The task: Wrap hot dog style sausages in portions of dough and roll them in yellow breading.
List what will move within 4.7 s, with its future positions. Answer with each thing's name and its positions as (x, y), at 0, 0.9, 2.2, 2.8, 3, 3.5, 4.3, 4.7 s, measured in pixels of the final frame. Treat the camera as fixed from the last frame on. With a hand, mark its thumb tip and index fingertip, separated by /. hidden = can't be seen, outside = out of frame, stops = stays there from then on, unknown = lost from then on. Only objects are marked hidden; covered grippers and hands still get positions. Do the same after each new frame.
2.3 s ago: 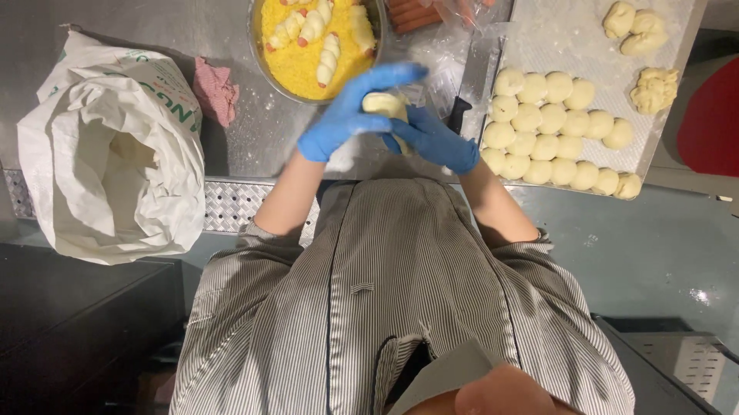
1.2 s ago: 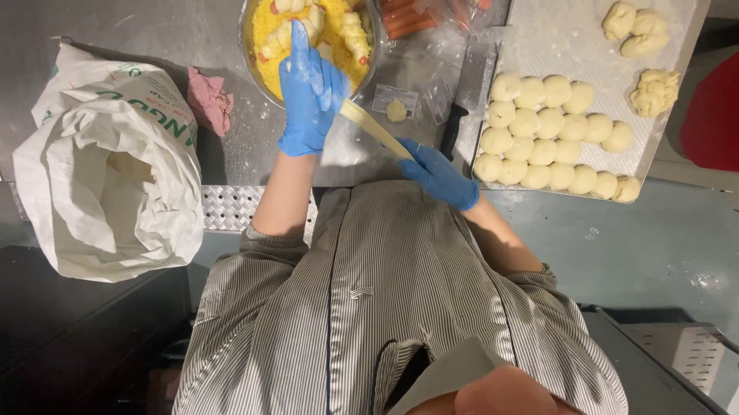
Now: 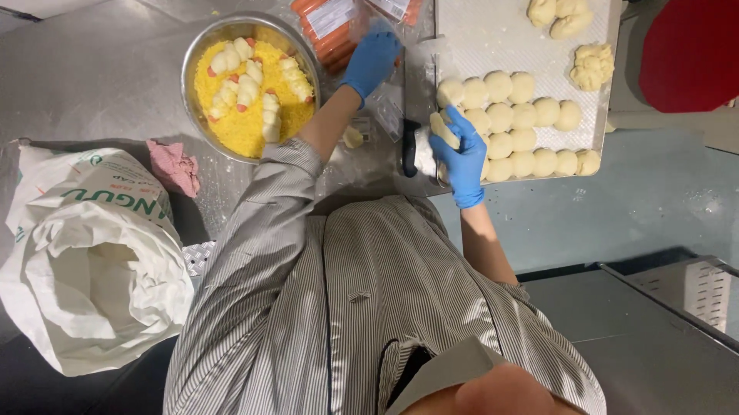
pale dough portion: (443, 130) (395, 129) (378, 158) (384, 210) (359, 154) (373, 175) (345, 130) (365, 158)
hot dog sausage: hidden (397, 106) hidden (392, 211) (386, 201) (372, 176) (345, 123) (371, 150)
left hand: (389, 51)/(390, 39) (380, 136)/(382, 104) (383, 194)/(378, 187) (362, 206)/(373, 202) (357, 171)/(349, 170) (345, 187)/(347, 197) (331, 155)/(343, 160) (336, 178)/(351, 170)
right hand: (433, 141)/(444, 119) (398, 127)/(399, 134) (381, 129)/(376, 132) (382, 208)/(363, 209) (363, 173)/(343, 154) (362, 198)/(344, 196) (350, 165)/(347, 168) (356, 189)/(359, 204)

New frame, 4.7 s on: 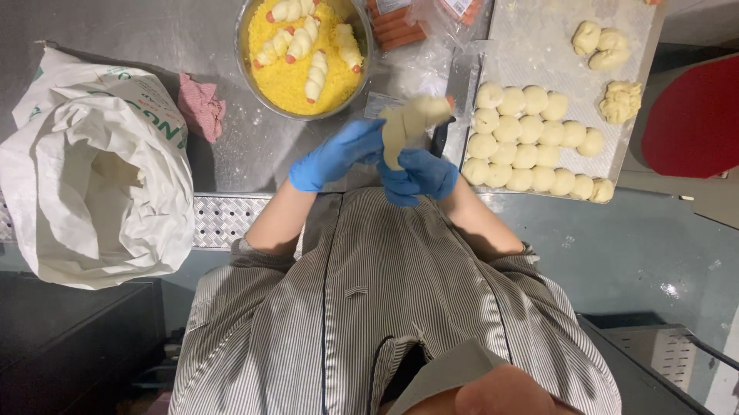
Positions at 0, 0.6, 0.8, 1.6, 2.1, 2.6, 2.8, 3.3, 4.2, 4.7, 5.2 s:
pale dough portion: (409, 122) (397, 120) (395, 139) (381, 112) (385, 141) (386, 129) (386, 124) (384, 119) (374, 138) (313, 76) (297, 68)
hot dog sausage: (418, 114) (410, 126) (404, 142) (394, 106) (394, 137) (392, 125) (392, 116) (391, 109) (378, 125) (318, 78) (298, 68)
pale dough portion: (590, 142) (590, 142) (590, 142) (590, 142) (590, 142) (590, 142) (590, 142) (590, 142) (590, 142) (590, 142) (610, 143)
left hand: (376, 134)/(391, 132) (386, 104)/(369, 112) (401, 144)/(411, 114) (402, 131)/(405, 114) (408, 155)/(401, 127) (413, 146)/(419, 112) (415, 135)/(416, 110) (413, 123)/(405, 107) (399, 137)/(401, 130) (341, 104)/(314, 65) (387, 111)/(387, 73)
right hand: (391, 152)/(390, 169) (411, 113)/(400, 99) (398, 132)/(386, 118) (409, 116)/(414, 104) (404, 133)/(409, 119) (393, 145)/(404, 127) (397, 138)/(405, 122) (393, 126)/(403, 116) (382, 128)/(370, 117) (416, 126)/(412, 92) (607, 142)/(619, 120)

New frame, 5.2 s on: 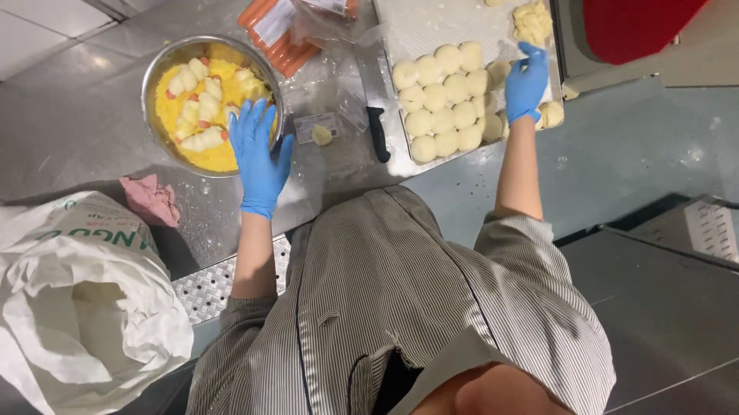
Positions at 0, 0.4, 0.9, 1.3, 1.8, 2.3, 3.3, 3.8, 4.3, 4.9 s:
pale dough portion: (501, 79) (522, 70) (400, 10) (192, 200) (99, 333) (51, 403) (6, 354) (11, 412) (38, 402) (59, 304)
left hand: (289, 139)/(268, 107) (288, 139)/(277, 112) (257, 154)/(243, 133) (127, 277)/(115, 275) (131, 253)/(121, 247) (116, 324)/(105, 311) (144, 253)/(142, 251) (96, 340)/(84, 320) (100, 326)/(74, 318) (109, 263)/(99, 250)
right hand: (514, 70)/(514, 46) (515, 79)/(523, 59) (426, 13)/outside (234, 155)/(207, 145) (158, 249)/(124, 244) (115, 305)/(93, 314) (86, 250)/(56, 255) (109, 296)/(81, 316) (110, 283)/(78, 293) (158, 209)/(143, 202)

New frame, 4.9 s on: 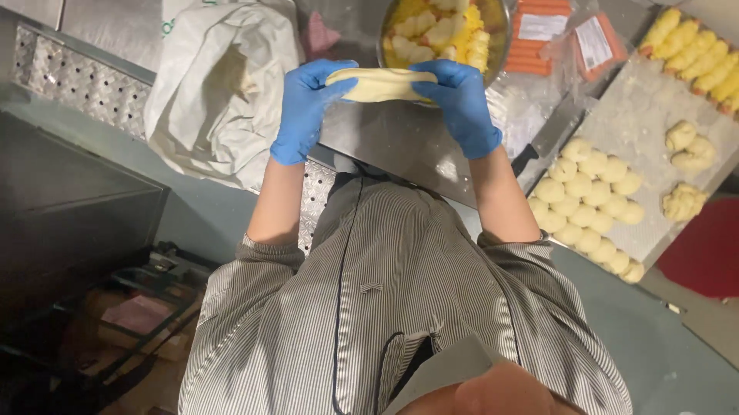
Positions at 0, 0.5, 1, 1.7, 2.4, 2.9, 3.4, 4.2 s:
pale dough portion: (381, 84) (442, 108) (458, 117) (458, 130) (446, 118) (431, 141) (416, 124) (508, 138)
left hand: (353, 86)/(354, 70) (409, 99)/(426, 83) (425, 105)/(441, 100) (450, 142)/(472, 114) (425, 102)/(459, 71) (413, 66)/(410, 105) (392, 37)/(394, 66) (531, 117)/(532, 122)
right hand: (417, 89)/(412, 74) (475, 119)/(471, 101) (481, 131)/(481, 114) (456, 146)/(471, 114) (461, 126)/(458, 120) (429, 162)/(430, 137) (422, 164)/(425, 156) (494, 164)/(492, 151)

